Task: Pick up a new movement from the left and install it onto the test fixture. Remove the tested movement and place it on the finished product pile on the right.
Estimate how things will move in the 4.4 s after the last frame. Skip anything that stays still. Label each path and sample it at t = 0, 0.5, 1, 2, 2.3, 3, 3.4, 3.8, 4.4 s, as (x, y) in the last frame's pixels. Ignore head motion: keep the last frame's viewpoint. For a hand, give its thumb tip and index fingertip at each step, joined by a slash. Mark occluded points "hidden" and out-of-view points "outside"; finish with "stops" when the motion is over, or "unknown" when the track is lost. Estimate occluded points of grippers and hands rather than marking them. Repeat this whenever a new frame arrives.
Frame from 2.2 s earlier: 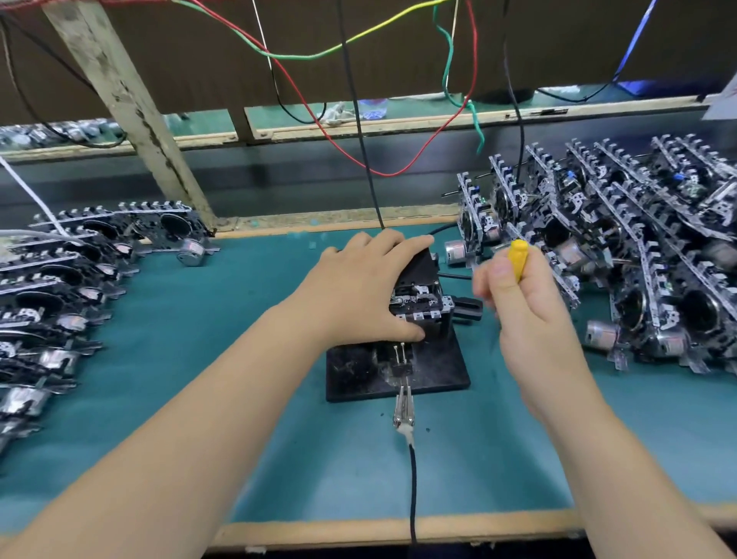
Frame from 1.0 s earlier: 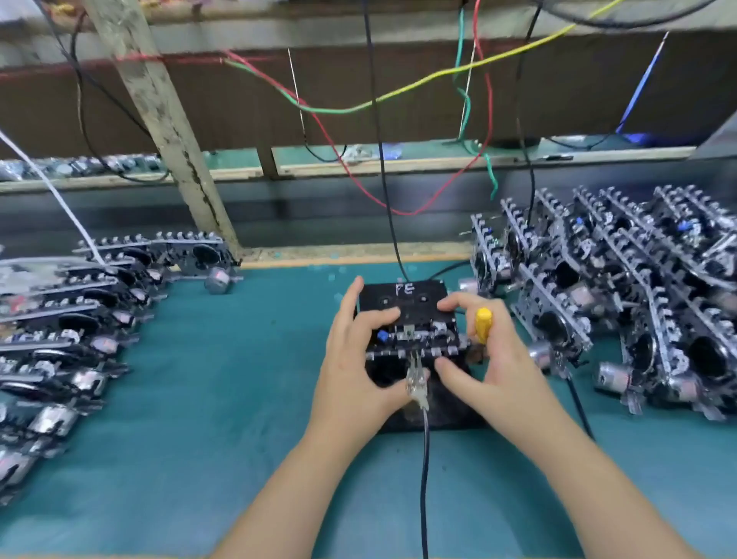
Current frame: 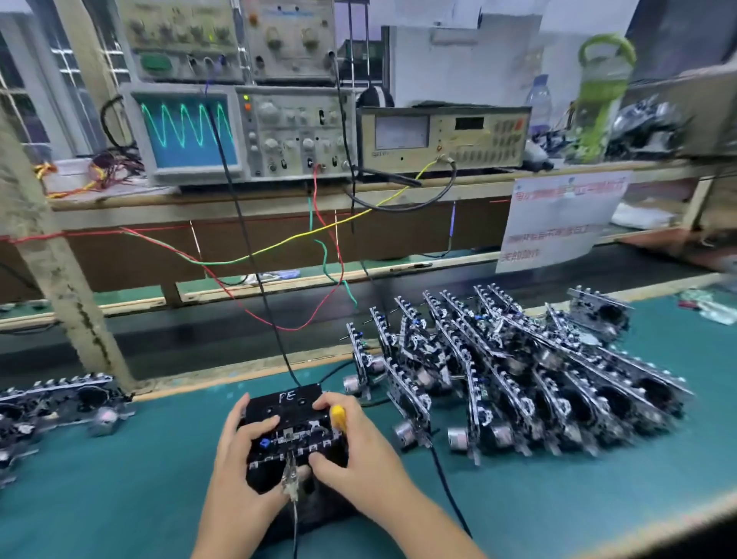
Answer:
yellow-handled screwdriver: (339, 417) (338, 416) (340, 418) (343, 419) (343, 420) (343, 420) (343, 416) (341, 421) (305, 438)
black cassette marked FE: (286, 411) (287, 412) (287, 410) (287, 410) (286, 410) (287, 409) (287, 408) (295, 407) (174, 478)
metal test clip with black cable: (290, 477) (291, 477) (291, 477) (290, 477) (290, 478) (291, 477) (294, 526) stops
left hand: (311, 478)/(288, 424) (312, 477)/(290, 425) (311, 478)/(290, 427) (312, 478)/(290, 426) (312, 479)/(291, 428) (309, 477)/(285, 423) (285, 477)/(285, 423) (301, 427)/(293, 388) (190, 475)/(165, 471)
right hand: (309, 455)/(315, 407) (304, 454)/(316, 406) (307, 450)/(316, 407) (313, 451)/(317, 408) (315, 450)/(318, 409) (315, 450)/(318, 406) (316, 447)/(319, 408) (312, 466)/(321, 396) (315, 455)/(296, 431)

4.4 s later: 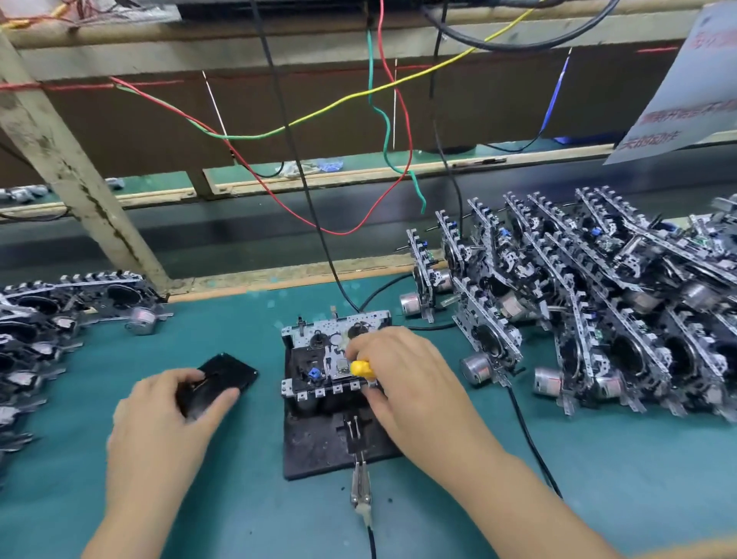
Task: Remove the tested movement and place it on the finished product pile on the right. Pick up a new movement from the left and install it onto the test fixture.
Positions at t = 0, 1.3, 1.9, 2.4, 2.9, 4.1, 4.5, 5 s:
yellow-handled screwdriver: (362, 369) outside outside (243, 326) (227, 323) (347, 313) (388, 297) (405, 304)
black cassette marked FE: (219, 384) hidden (205, 400) (205, 400) (205, 400) hidden (232, 380) (348, 326)
metal cassette movement: (334, 360) outside hidden hidden hidden hidden hidden hidden
metal cassette movement: (117, 299) (117, 299) (117, 299) (117, 299) (92, 291) (327, 357) (338, 359) (346, 368)
left hand: (233, 389)/(207, 381) outside outside (251, 309)/(260, 309) (162, 283)/(130, 276) (306, 409)/(289, 291) (255, 410)/(219, 331) (322, 352)/(338, 332)
right hand: (373, 388)/(351, 361) outside outside (219, 354)/(224, 343) (198, 353)/(214, 349) (360, 399)/(357, 336) (398, 389)/(394, 321) (396, 372)/(399, 328)

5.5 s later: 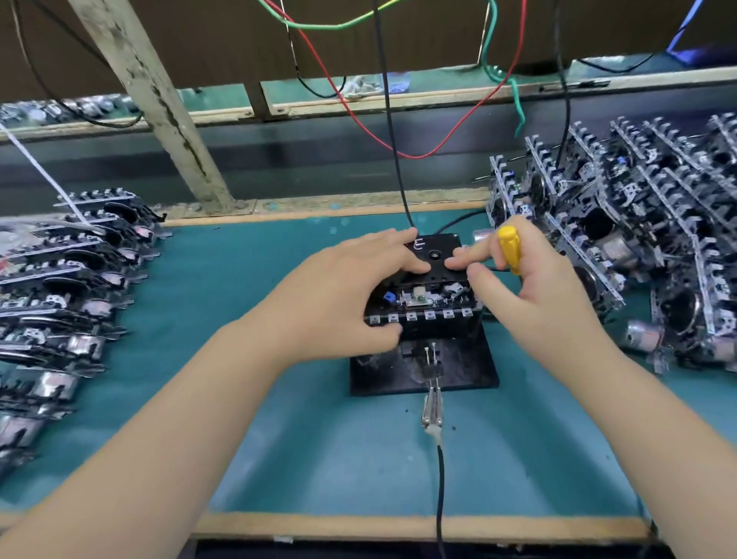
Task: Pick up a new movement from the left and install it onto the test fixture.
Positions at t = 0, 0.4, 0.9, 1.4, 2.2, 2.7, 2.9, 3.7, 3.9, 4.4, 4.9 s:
yellow-handled screwdriver: (509, 246) (507, 248) (512, 252) (558, 258) (487, 266) (480, 293) (487, 296) (510, 295) (506, 295) (503, 291) (515, 312)
metal test clip with black cable: (433, 409) (433, 409) (428, 346) (426, 342) (423, 343) (420, 342) (420, 343) (422, 343) (422, 343) (425, 354) (433, 406)
left hand: (398, 326)/(427, 263) (401, 332)/(413, 279) (438, 343)/(421, 284) (449, 337)/(423, 275) (442, 344)/(422, 281) (441, 352)/(431, 288) (444, 351)/(432, 288) (446, 352)/(432, 288) (445, 349)/(429, 285) (427, 348)/(427, 284) (441, 279)/(419, 221)
right hand: (471, 267)/(501, 271) (472, 267)/(493, 270) (471, 273)/(495, 271) (501, 276)/(500, 269) (469, 252)/(446, 251) (453, 285)/(451, 276) (454, 290)/(459, 283) (457, 315)/(488, 287) (455, 315)/(485, 286) (451, 313)/(486, 286) (458, 344)/(493, 315)

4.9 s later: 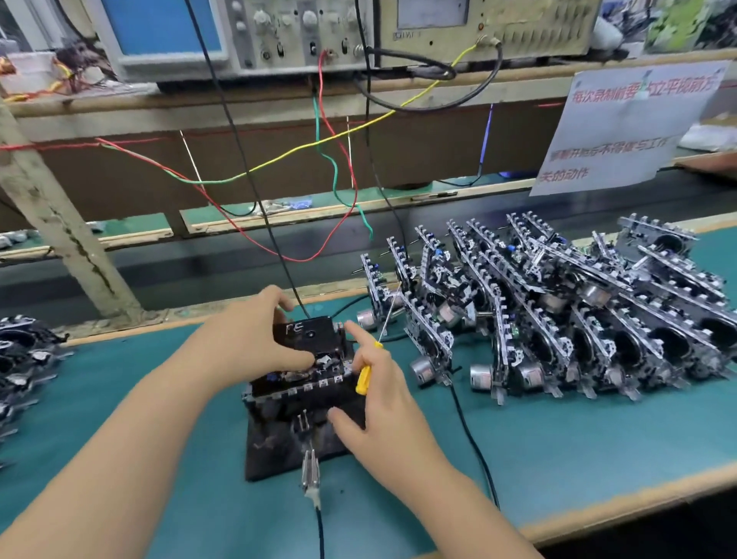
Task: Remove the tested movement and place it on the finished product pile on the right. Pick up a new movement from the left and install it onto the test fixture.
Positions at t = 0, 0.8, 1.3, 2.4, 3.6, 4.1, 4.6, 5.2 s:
yellow-handled screwdriver: (367, 371) (344, 313) (625, 123) (599, 215) outside outside (185, 330) (293, 300)
black cassette marked FE: (305, 341) (202, 426) stops
metal cassette movement: (302, 375) (297, 321) (576, 148) (581, 242) hidden hidden hidden hidden
metal cassette movement: hidden hidden hidden hidden outside outside (166, 363) (275, 341)
left hand: (316, 354)/(296, 310) (249, 339)/(275, 321) (573, 97)/(596, 119) (536, 149)/(545, 205) outside unknown
right hand: (331, 407)/(347, 376) (312, 338)/(330, 306) (568, 167)/(609, 127) (576, 235)/(604, 220) outside outside (103, 412)/(191, 337) (273, 386)/(285, 310)

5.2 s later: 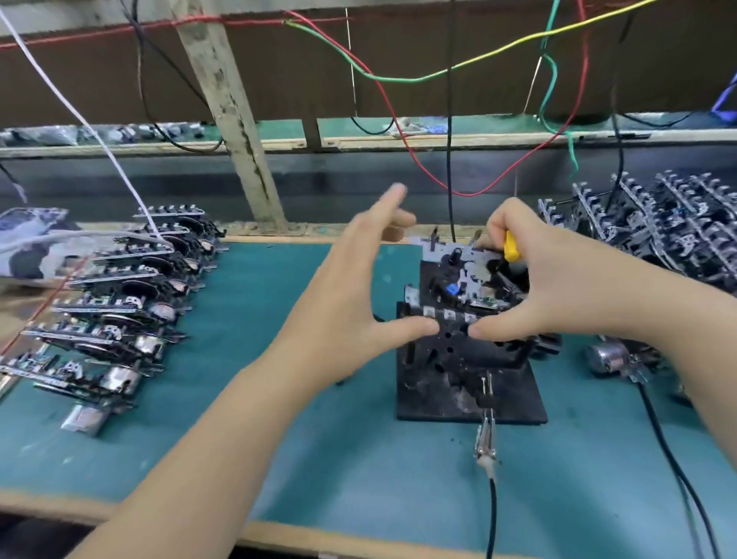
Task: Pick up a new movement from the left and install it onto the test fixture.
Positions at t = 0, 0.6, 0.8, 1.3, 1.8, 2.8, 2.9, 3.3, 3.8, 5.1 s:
yellow-handled screwdriver: (511, 246) (490, 281) (517, 273) (542, 277) (555, 279) (568, 294) (570, 295) (587, 272) (583, 286) (582, 324)
black cassette marked FE: (340, 353) (340, 353) (340, 353) (356, 328) (483, 294) (472, 296) (472, 295) (478, 272) (481, 284) (480, 300)
metal cassette movement: (466, 288) (455, 315) (465, 317) (465, 318) (480, 332) stops
metal test clip with black cable: (486, 443) (486, 443) (486, 443) (486, 443) (486, 443) (483, 378) stops
left hand: (434, 324)/(411, 205) (422, 352)/(417, 246) (422, 355)/(419, 247) (351, 350)/(354, 316) (465, 307)/(479, 295) (478, 373)/(472, 311) (476, 368)/(472, 310) (469, 363)/(451, 282) (490, 368)/(475, 302) (476, 367)/(476, 308)
right hand: (469, 342)/(491, 255) (466, 363)/(486, 288) (499, 375)/(490, 281) (522, 363)/(530, 289) (526, 340)/(543, 284) (523, 298)/(553, 296) (524, 300)/(551, 297) (550, 268)/(540, 273) (550, 277)/(533, 282) (516, 355)/(567, 325)

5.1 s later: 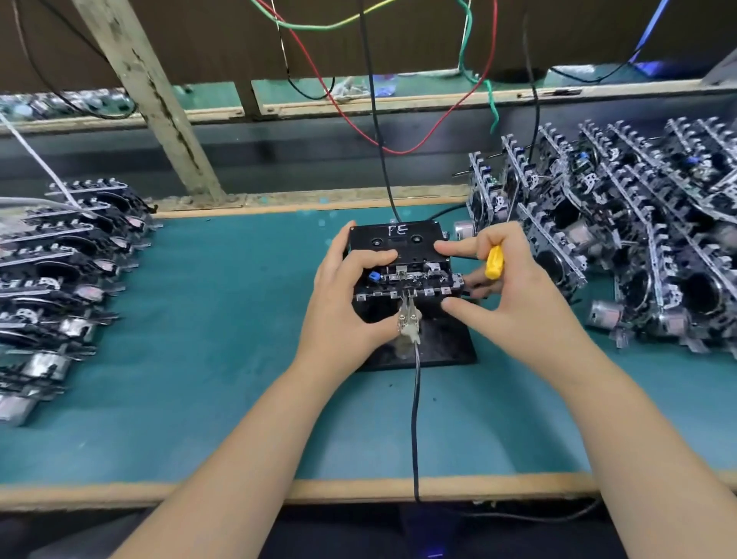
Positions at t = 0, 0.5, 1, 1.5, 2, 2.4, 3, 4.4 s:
metal test clip with black cable: (410, 319) (410, 319) (405, 327) (402, 325) (401, 326) (399, 327) (397, 330) (405, 326)
left hand: (410, 316)/(402, 257) (408, 317)/(399, 257) (417, 324)/(400, 260) (420, 327)/(401, 261) (421, 327)/(401, 262) (418, 328)/(396, 262) (421, 332)/(398, 264) (417, 320)/(401, 258)

